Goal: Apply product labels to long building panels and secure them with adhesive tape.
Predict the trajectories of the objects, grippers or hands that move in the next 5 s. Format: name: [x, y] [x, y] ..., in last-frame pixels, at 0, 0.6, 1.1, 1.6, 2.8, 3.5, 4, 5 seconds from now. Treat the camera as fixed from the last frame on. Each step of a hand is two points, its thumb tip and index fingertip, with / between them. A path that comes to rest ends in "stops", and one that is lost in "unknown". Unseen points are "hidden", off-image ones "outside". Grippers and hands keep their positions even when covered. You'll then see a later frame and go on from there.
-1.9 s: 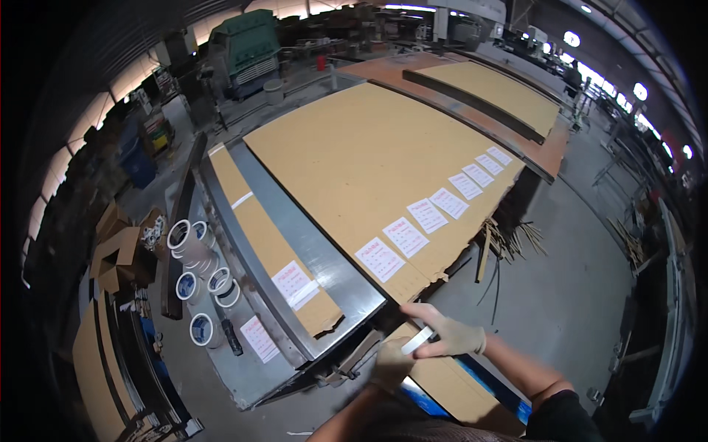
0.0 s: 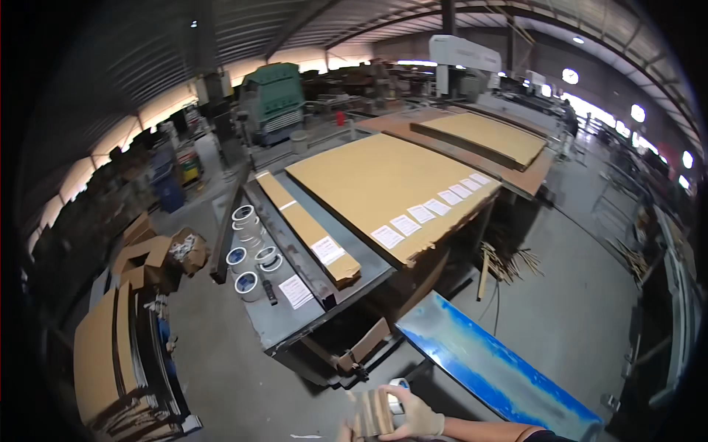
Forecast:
bundle of long tan panels with label: [372, 413] [282, 264] [290, 208] [301, 204] stops
bundle of long tan panels with label: [337, 207] [337, 207] [337, 207] [331, 211] [366, 231] [357, 243] [356, 227] [411, 280]
roll of white adhesive tape: [397, 396] [431, 324] [361, 248] [492, 332] [451, 238] [437, 284] [418, 287] [449, 267]
left hand: [379, 427]/[379, 409] [291, 292]/[273, 290] [299, 231]/[290, 232] [387, 270]/[371, 276] [405, 292]/[411, 303] [412, 314]/[412, 315] [411, 297]/[412, 296] [421, 295]/[418, 305]
right hand: [384, 435]/[384, 389] [430, 347]/[413, 321] [343, 263]/[349, 254] [478, 341]/[485, 340] [444, 252]/[425, 250] [427, 292]/[425, 293] [419, 292]/[417, 278] [448, 286]/[438, 283]

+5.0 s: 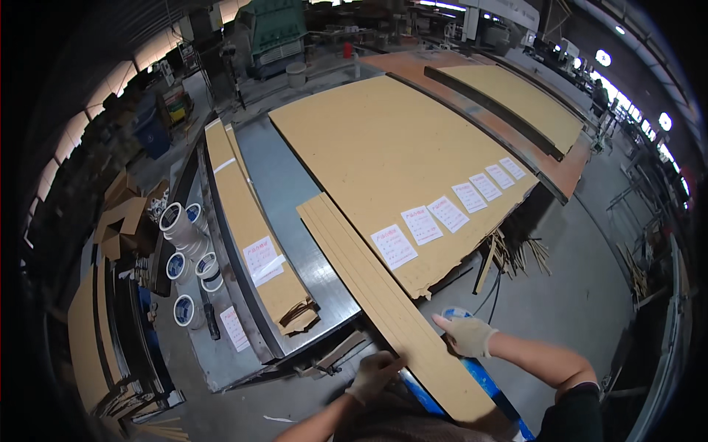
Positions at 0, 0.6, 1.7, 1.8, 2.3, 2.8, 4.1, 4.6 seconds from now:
bundle of long tan panels with label: [400, 318] [397, 314] [420, 345] [438, 373] [444, 381] [456, 393] outside outside
roll of white adhesive tape: [456, 318] [434, 320] [456, 335] [450, 330] [453, 308] [410, 346] outside outside
left hand: [408, 359]/[401, 368] [404, 342]/[410, 344] [404, 365]/[397, 363] [412, 380]/[408, 379] [388, 359]/[389, 363] [399, 359]/[405, 350] outside outside
right hand: [447, 349]/[436, 336] [421, 333]/[419, 329] [442, 341]/[439, 341] [452, 345]/[449, 344] [433, 332]/[424, 323] [408, 339]/[413, 332] outside outside

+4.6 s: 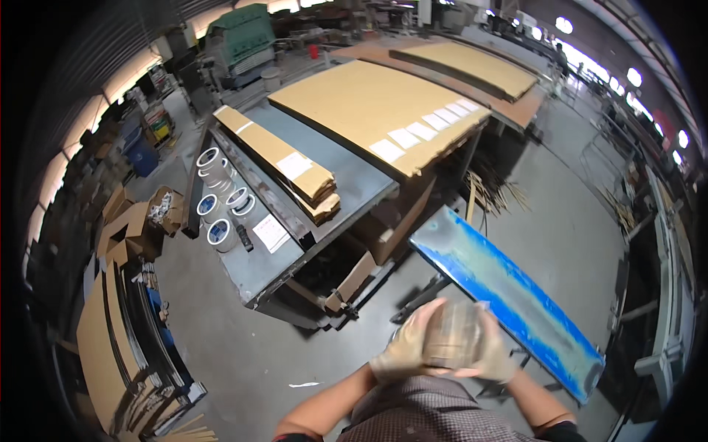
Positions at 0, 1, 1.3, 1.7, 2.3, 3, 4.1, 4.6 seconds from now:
bundle of long tan panels with label: [452, 334] [299, 257] [296, 121] [287, 133] [299, 132] stops
bundle of long tan panels with label: [329, 123] [329, 123] [329, 123] [329, 123] [330, 119] [369, 134] [358, 121] [359, 116]
roll of white adhesive tape: [511, 335] [461, 267] [381, 175] [358, 171] [499, 242] [409, 144] hidden hidden
left hand: [444, 372]/[439, 308] [280, 272]/[261, 271] [301, 183]/[294, 178] [316, 193]/[310, 180] [382, 173]/[369, 190] [419, 212]/[400, 227] [400, 231]/[405, 229] [438, 205]/[423, 192]
right hand: [455, 377]/[473, 317] [472, 288]/[439, 266] [373, 189]/[363, 170] [341, 188]/[347, 178] [485, 247]/[492, 254] [411, 165]/[400, 157] [416, 224]/[413, 210] [432, 201]/[430, 202]

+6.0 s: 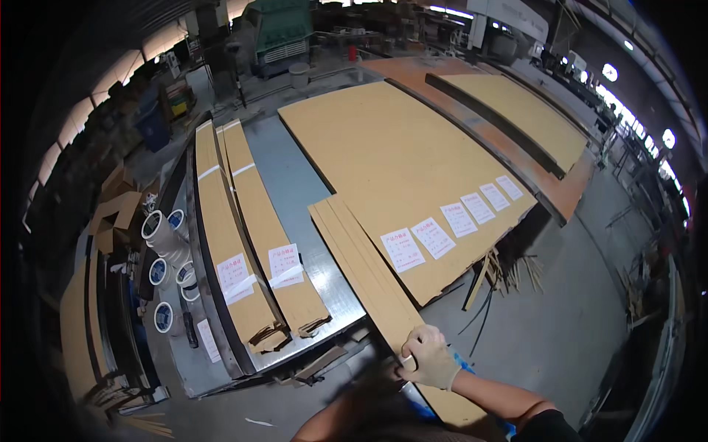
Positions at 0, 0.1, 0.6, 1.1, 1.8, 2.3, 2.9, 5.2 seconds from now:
bundle of long tan panels with label: [387, 304] [383, 311] [390, 320] [442, 388] [447, 395] [458, 407] [459, 406] [229, 205]
roll of white adhesive tape: [407, 360] [359, 363] hidden hidden [436, 341] [379, 364] hidden [332, 305]
left hand: [397, 371]/[400, 360] [362, 366]/[367, 361] [435, 355]/[422, 334] [397, 358]/[390, 363] [401, 369]/[403, 360] [385, 366]/[392, 363] [435, 368]/[435, 343] [233, 257]/[202, 242]
right hand: [403, 362]/[409, 352] [397, 368]/[403, 353] [429, 338]/[430, 336] [447, 352]/[446, 350] [420, 348]/[414, 345] [404, 371]/[403, 358] [440, 329]/[438, 327] [323, 335]/[318, 289]

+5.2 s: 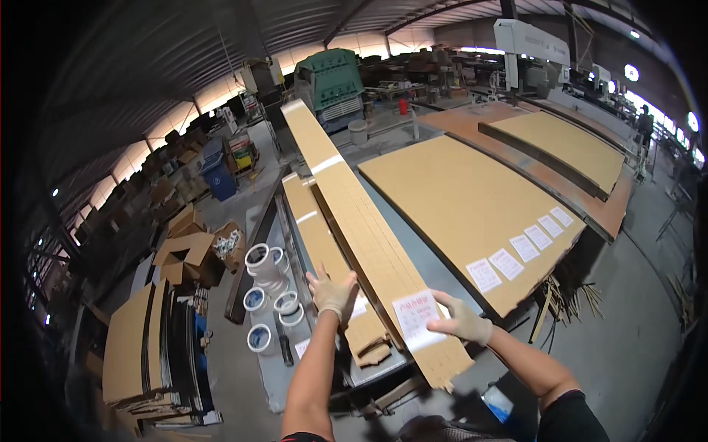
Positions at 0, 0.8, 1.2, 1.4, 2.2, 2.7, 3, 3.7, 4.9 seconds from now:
bundle of long tan panels with label: [421, 221] [421, 221] [421, 225] [426, 225] [469, 262] [450, 260] [460, 254] [479, 300] [497, 331]
roll of white adhesive tape: [442, 311] [560, 359] [567, 348] [529, 269] [549, 316] [515, 337] [520, 333] [545, 347] [483, 349]
left hand: [351, 279]/[321, 267] [461, 336]/[442, 317] [477, 291]/[455, 306] [469, 294]/[451, 305] [512, 355]/[509, 359] [500, 363]/[503, 359] [525, 346]/[517, 341] [515, 366]/[507, 370] [482, 351]/[485, 347]
right hand: [435, 334]/[430, 299] [531, 378]/[540, 367] [553, 357]/[558, 350] [513, 290]/[509, 283] [544, 335]/[528, 331] [517, 335]/[520, 327] [521, 340]/[514, 321] [544, 350]/[540, 352] [503, 360]/[505, 341]

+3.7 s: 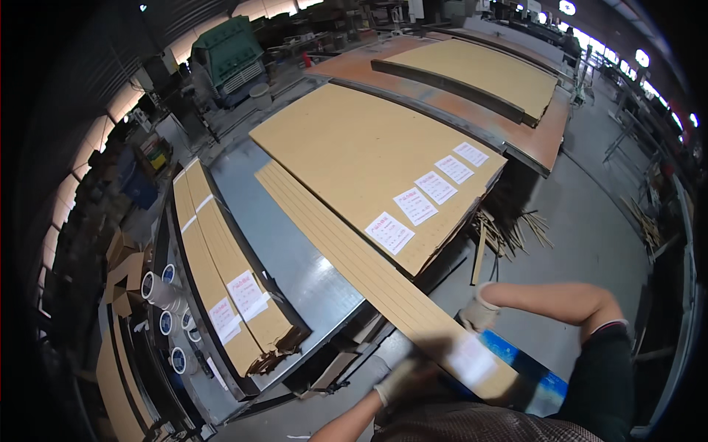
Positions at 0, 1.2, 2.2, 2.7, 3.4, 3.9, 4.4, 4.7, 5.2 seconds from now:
bundle of long tan panels with label: [371, 278] [412, 305] [464, 349] [475, 354] [471, 357] [477, 362] outside outside outside
roll of white adhesive tape: [470, 317] [386, 335] [470, 305] [464, 293] [427, 320] [452, 298] outside outside outside
left hand: [427, 352]/[420, 354] [384, 338]/[389, 331] [423, 342]/[416, 349] [410, 342]/[413, 344] [426, 328]/[428, 328] [452, 328]/[434, 303] outside/[556, 412] outside outside/[393, 436]
right hand: [468, 322]/[466, 322] [413, 345]/[410, 324] [472, 324]/[470, 323] [451, 305]/[447, 305] [422, 332]/[419, 314] [447, 301]/[449, 299] outside outside outside

